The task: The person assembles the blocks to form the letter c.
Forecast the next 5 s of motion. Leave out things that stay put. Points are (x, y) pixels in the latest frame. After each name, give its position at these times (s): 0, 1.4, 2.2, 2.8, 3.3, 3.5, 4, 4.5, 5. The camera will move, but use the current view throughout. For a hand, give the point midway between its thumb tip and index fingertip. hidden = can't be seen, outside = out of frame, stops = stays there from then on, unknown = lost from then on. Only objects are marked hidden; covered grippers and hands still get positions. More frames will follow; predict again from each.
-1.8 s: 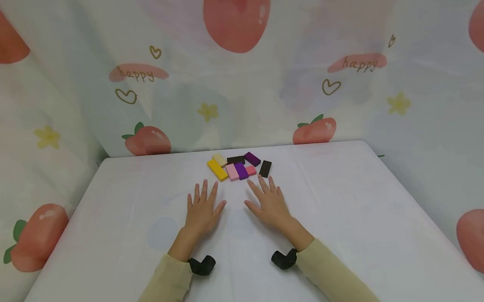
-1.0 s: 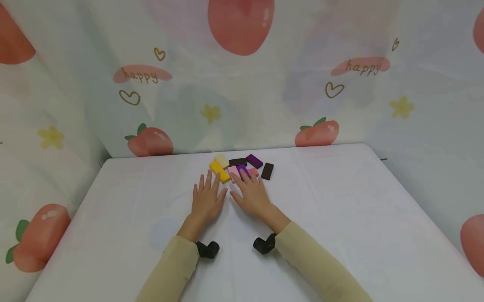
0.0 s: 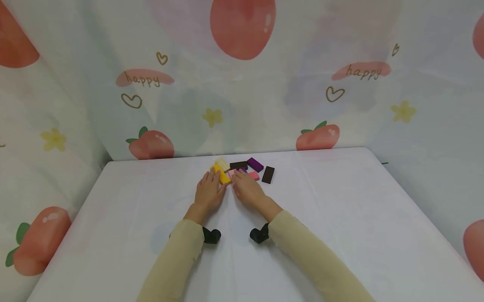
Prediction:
long yellow block: (222, 174) (221, 182) (223, 190) (224, 199) (225, 207) (225, 209) (225, 215) stops
light pink block: (234, 175) (234, 179) (237, 189) (239, 196) (240, 199) (240, 200) (241, 206) stops
left hand: (232, 177) (233, 187) (234, 197) (235, 207) (236, 214) (236, 216) (236, 221) stops
right hand: (241, 179) (243, 188) (246, 197) (249, 203) (250, 207) (250, 208) (252, 213) stops

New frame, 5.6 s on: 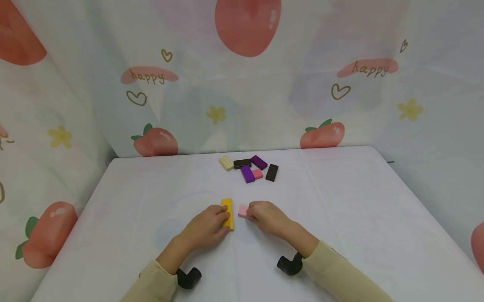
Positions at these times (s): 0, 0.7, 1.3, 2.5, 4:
light pink block: (246, 211) (246, 222) (243, 226) (237, 239) (235, 239)
right hand: (257, 218) (256, 228) (252, 230) (245, 242) (241, 244)

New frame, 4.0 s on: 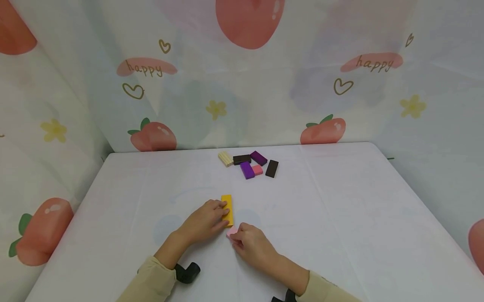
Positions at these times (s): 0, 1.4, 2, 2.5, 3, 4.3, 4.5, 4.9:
bright purple block: (247, 170) (247, 170) (247, 170) (247, 170) (246, 169) (242, 170) (240, 173) (237, 178)
right hand: (241, 241) (244, 216) (253, 193) (253, 178) (252, 173) (253, 177) (252, 180) (248, 183)

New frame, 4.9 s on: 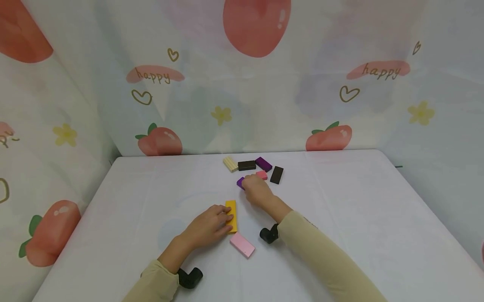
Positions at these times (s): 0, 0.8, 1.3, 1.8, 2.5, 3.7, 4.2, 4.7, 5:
bright purple block: (242, 183) (240, 187) (240, 190) (239, 192) (237, 193) stops
right hand: (253, 189) (251, 191) (249, 194) (247, 193) (246, 196) stops

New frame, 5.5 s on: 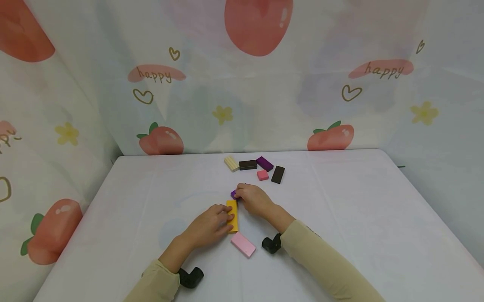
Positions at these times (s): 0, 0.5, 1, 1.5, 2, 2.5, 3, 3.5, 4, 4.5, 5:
dark brown block: (278, 174) (278, 174) (278, 174) (278, 174) (277, 176) (277, 174) (277, 174) (278, 179) (279, 186) (279, 195) (281, 202)
left hand: (243, 222) (242, 222) (243, 222) (243, 222) (242, 222) (242, 222) (243, 223) (244, 222) (244, 222) (249, 235) (253, 245)
right hand: (245, 197) (245, 198) (253, 192) (269, 182) (283, 177) (284, 173) (283, 176) (283, 180) (283, 187) (283, 195) (284, 201)

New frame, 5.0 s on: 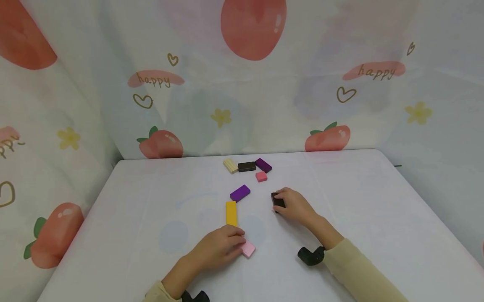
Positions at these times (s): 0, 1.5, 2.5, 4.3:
dark brown block: (278, 201) (276, 234) (276, 239) (270, 259)
right hand: (282, 202) (279, 235) (278, 237) (271, 258)

